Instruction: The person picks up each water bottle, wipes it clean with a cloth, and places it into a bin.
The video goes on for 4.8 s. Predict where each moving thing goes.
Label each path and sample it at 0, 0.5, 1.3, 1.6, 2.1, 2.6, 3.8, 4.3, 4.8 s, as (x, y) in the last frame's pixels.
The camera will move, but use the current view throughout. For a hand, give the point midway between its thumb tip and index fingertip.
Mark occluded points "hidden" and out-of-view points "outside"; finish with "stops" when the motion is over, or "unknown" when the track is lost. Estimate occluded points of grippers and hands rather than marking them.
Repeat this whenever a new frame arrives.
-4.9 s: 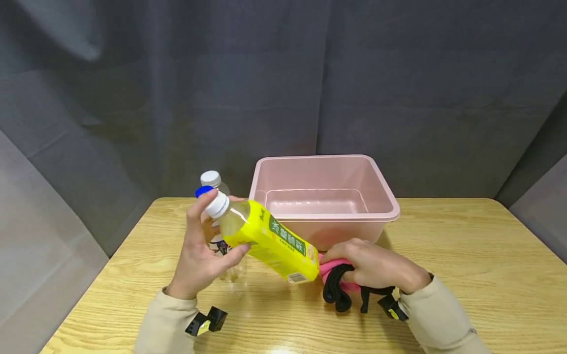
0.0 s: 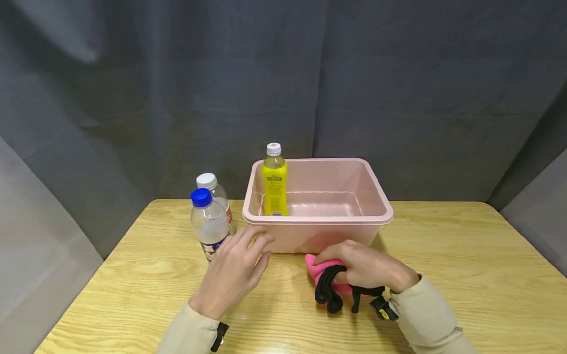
clear Pepsi bottle with blue cap: (213, 234) (213, 234) (213, 234) (213, 234) (214, 234) (214, 235) (245, 251) stops
pink and black cloth: hidden (330, 279) (330, 276) (330, 276) (327, 276) (323, 268) (274, 227) (276, 237) (279, 275)

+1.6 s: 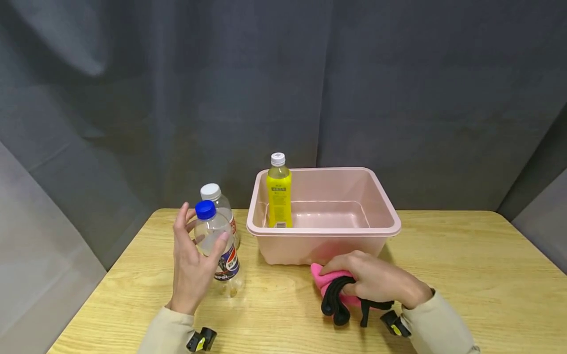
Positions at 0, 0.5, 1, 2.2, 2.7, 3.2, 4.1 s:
clear Pepsi bottle with blue cap: (221, 251) (220, 249) (220, 249) (254, 267) stops
pink and black cloth: (337, 290) (334, 290) (330, 281) (279, 240) (282, 250) (284, 289) (283, 267)
left hand: (218, 217) (221, 220) (227, 222) (265, 239) stops
right hand: (338, 279) (334, 278) (329, 271) (290, 239) (292, 254) (297, 290) (290, 261)

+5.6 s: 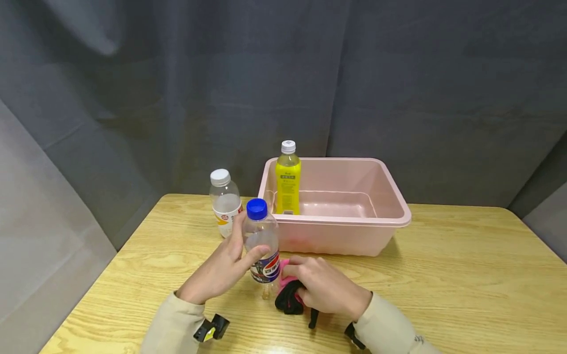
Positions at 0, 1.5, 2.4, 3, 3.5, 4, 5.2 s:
pink and black cloth: (291, 289) (293, 249) (293, 274) (290, 235) (291, 248) (290, 288) (291, 225)
right hand: (299, 281) (295, 241) (295, 260) (293, 224) (293, 240) (296, 272) (296, 214)

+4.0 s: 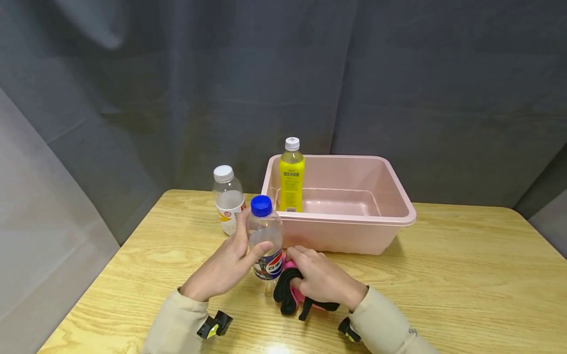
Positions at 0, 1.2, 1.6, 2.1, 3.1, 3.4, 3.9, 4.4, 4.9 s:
pink and black cloth: (292, 285) (295, 223) (297, 237) (295, 285) (296, 233) (298, 234) (310, 232) (314, 225) (290, 244)
right hand: (298, 270) (300, 212) (299, 227) (298, 270) (301, 223) (304, 225) (314, 223) (320, 215) (295, 238)

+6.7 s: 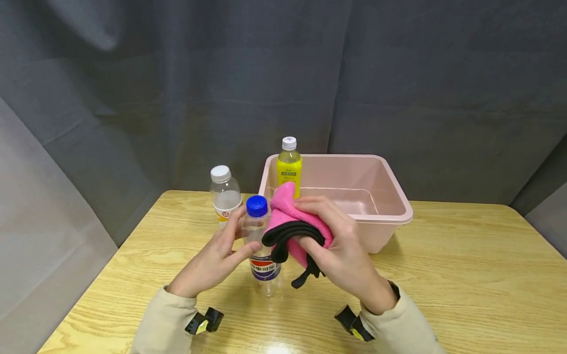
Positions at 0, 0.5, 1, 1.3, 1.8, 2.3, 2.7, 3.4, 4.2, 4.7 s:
pink and black cloth: (293, 227) (290, 249) (292, 288) (291, 283) (291, 231) (290, 228) (290, 247) (291, 285) (291, 228) (290, 246)
right hand: (302, 220) (295, 243) (297, 273) (295, 267) (298, 224) (296, 225) (294, 242) (296, 268) (297, 220) (294, 238)

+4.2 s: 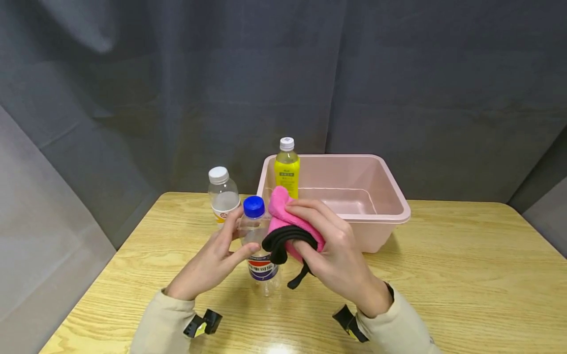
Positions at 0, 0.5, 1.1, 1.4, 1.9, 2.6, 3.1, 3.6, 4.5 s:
pink and black cloth: (289, 229) (288, 246) (291, 284) (289, 269) (290, 232) (288, 265) (290, 285) (309, 252) (288, 248)
right hand: (295, 221) (292, 239) (293, 268) (293, 256) (297, 224) (291, 253) (292, 268) (312, 242) (294, 241)

